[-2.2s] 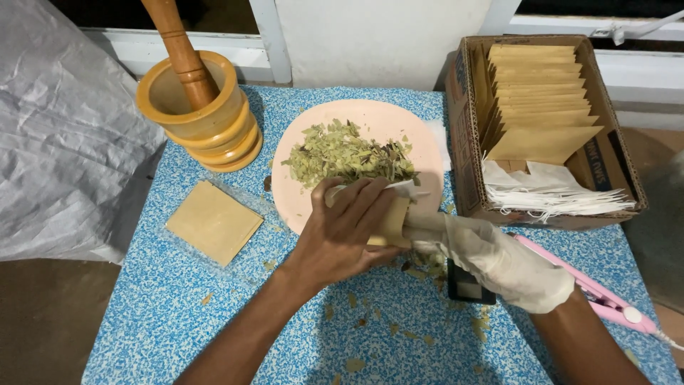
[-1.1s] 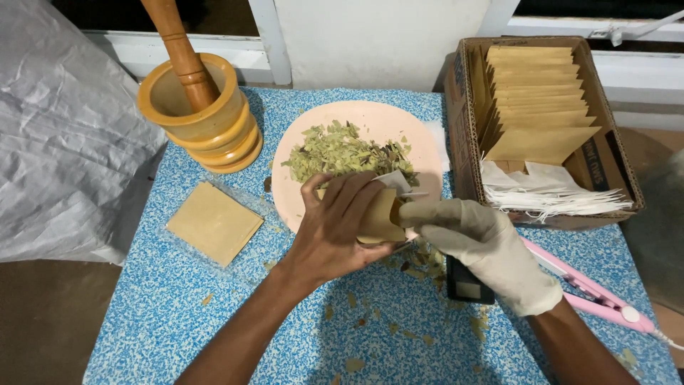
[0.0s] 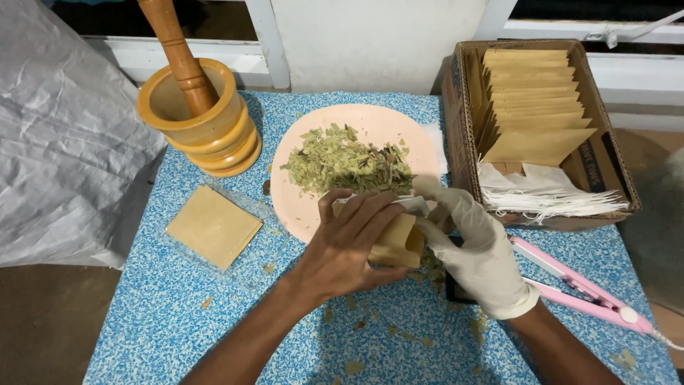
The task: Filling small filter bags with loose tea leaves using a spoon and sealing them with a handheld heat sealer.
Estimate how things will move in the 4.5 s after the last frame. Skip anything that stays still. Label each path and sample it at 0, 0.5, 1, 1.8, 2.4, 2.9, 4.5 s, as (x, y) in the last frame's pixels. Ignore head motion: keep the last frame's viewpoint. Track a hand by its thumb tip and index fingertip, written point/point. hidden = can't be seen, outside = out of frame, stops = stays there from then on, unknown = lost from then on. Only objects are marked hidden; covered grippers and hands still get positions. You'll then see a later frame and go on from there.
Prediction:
brown paper sachet: (387, 237) (393, 245) (374, 219) (372, 214) stops
white filter tea bag: (409, 205) (411, 211) (436, 197) (430, 193) (431, 197) (430, 198) (420, 200)
left hand: (415, 272)/(401, 208) (416, 280)/(406, 212) (407, 255)/(381, 190) (410, 250)/(376, 186) stops
right hand: (419, 226)/(419, 180) (420, 228)/(407, 206) (441, 210)/(444, 202) (430, 216)/(432, 192) (426, 221)/(437, 207) (425, 226)/(431, 208) unknown

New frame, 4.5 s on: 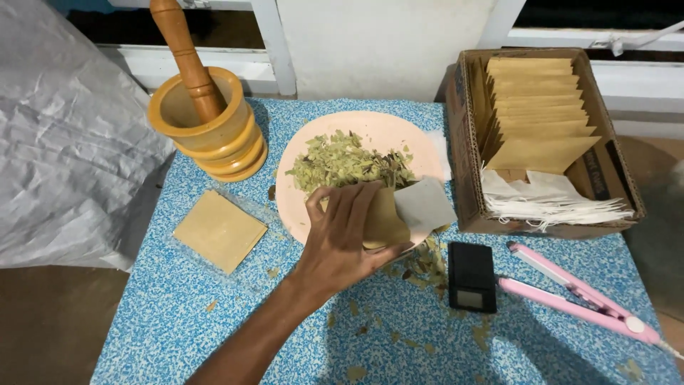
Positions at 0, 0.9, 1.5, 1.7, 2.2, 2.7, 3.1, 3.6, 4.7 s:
brown paper sachet: (376, 218) (379, 221) (382, 223) (379, 219) (376, 234) (376, 235) (377, 239) (384, 249) (392, 244)
white filter tea bag: (423, 205) (420, 209) (417, 211) (415, 215) (418, 238) (413, 237) (414, 248) (418, 260) hidden
left hand: (410, 251)/(377, 187) (409, 249)/(383, 190) (409, 253)/(388, 190) (406, 255)/(384, 186) (398, 280)/(392, 200) (398, 282)/(395, 204) (397, 283)/(396, 208) (408, 296)/(407, 214) (410, 308)/(406, 214)

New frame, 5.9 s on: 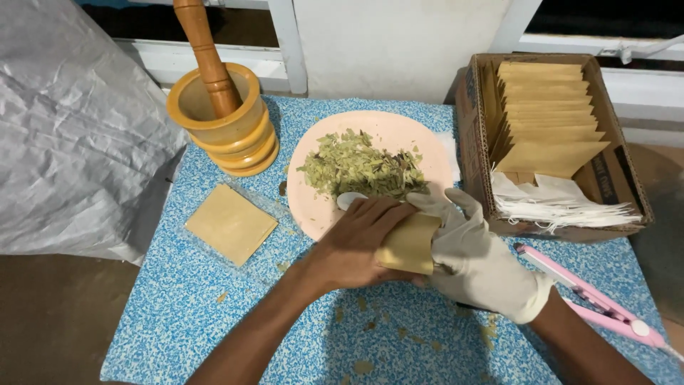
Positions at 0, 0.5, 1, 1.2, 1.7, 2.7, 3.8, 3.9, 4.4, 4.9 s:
brown paper sachet: (405, 243) (404, 239) (406, 242) (400, 235) (403, 242) (389, 217) (402, 231) (406, 234) (418, 235) (416, 247)
left hand: (420, 290)/(415, 210) (420, 288)/(411, 203) (417, 283)/(410, 206) (416, 282)/(408, 203) (416, 287)/(410, 206) (407, 255)/(393, 186) (407, 224)/(396, 202) (411, 222)/(402, 210) (416, 224)/(406, 224) (407, 230)/(393, 235)
right hand: (459, 240)/(439, 190) (426, 270)/(440, 211) (440, 261)/(458, 195) (435, 255)/(443, 237) (429, 268)/(444, 256) (451, 218)/(448, 210) (425, 237)/(426, 221) (430, 228)/(430, 213) (415, 239)/(419, 226) (406, 251)/(412, 235)

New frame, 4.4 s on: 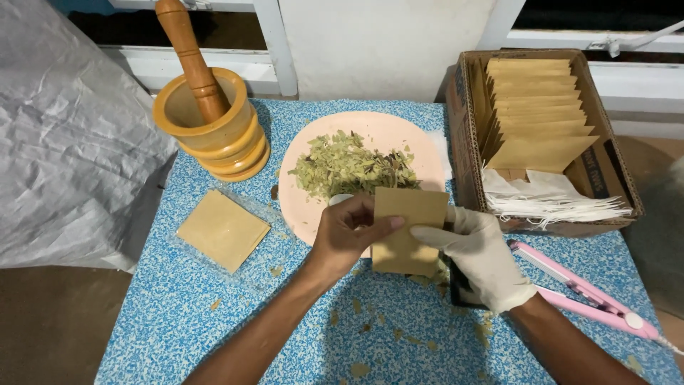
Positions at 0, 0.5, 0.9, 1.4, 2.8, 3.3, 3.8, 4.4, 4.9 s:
brown paper sachet: (408, 232) (407, 244) (407, 248) (406, 245) (400, 228) (400, 228) (400, 230) (397, 236) (404, 251)
pink handheld heat sealer: (580, 294) (580, 294) (580, 294) (580, 294) (578, 289) (573, 291) (568, 279) (459, 215) (453, 225)
left hand: (406, 221)/(396, 222) (397, 227)/(384, 232) (397, 221)/(379, 239) (388, 214)/(385, 235) (380, 208)/(386, 205) (381, 208)/(386, 203) (383, 210)/(387, 207) (386, 211)/(390, 215) (398, 227)/(408, 213)
right hand: (406, 236)/(410, 223) (397, 248)/(403, 232) (402, 237)/(403, 222) (417, 219)/(419, 204) (536, 288)/(535, 245) (533, 308)/(556, 251) (547, 294)/(545, 239) (432, 226)/(435, 190) (424, 241)/(417, 208)

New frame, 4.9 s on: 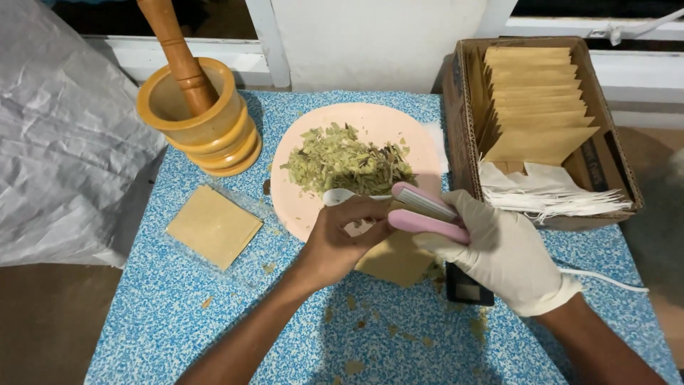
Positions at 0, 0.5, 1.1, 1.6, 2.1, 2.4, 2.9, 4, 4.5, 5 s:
brown paper sachet: (399, 248) (399, 248) (399, 249) (399, 249) (400, 249) (403, 251) (403, 245) (408, 243) (413, 230) (416, 221)
pink handheld heat sealer: (449, 221) (449, 225) (449, 225) (449, 225) (450, 228) (455, 232) (457, 233) (459, 230) (470, 222) (478, 216)
left hand: (392, 223)/(403, 208) (393, 224)/(400, 209) (393, 225)/(402, 208) (393, 225)/(403, 208) (396, 230)/(403, 218) (398, 235)/(403, 219) (398, 234)/(404, 220) (398, 233)/(401, 219) (401, 235)/(395, 232) (410, 240)/(398, 226)
right hand: (419, 238)/(412, 203) (420, 239)/(442, 234) (421, 238)/(439, 233) (420, 237)/(446, 237) (423, 245)/(462, 240) (429, 245)/(461, 244) (433, 253)/(458, 234) (428, 237)/(461, 241) (436, 227)/(453, 220) (450, 218)/(461, 213)

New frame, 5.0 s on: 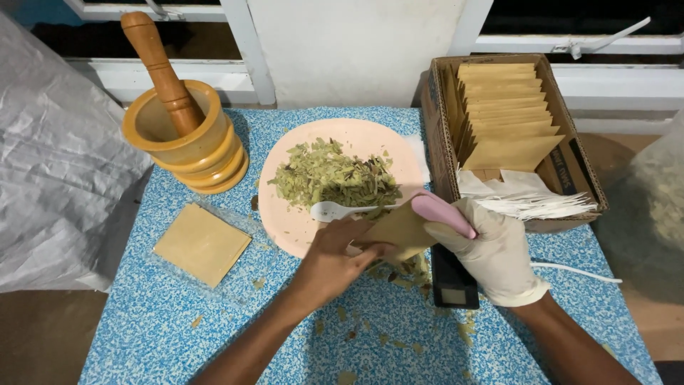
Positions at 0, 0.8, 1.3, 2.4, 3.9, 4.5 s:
left hand: (394, 247)/(382, 234) (393, 249)/(377, 235) (388, 238)/(382, 232) (382, 229)/(382, 225) stops

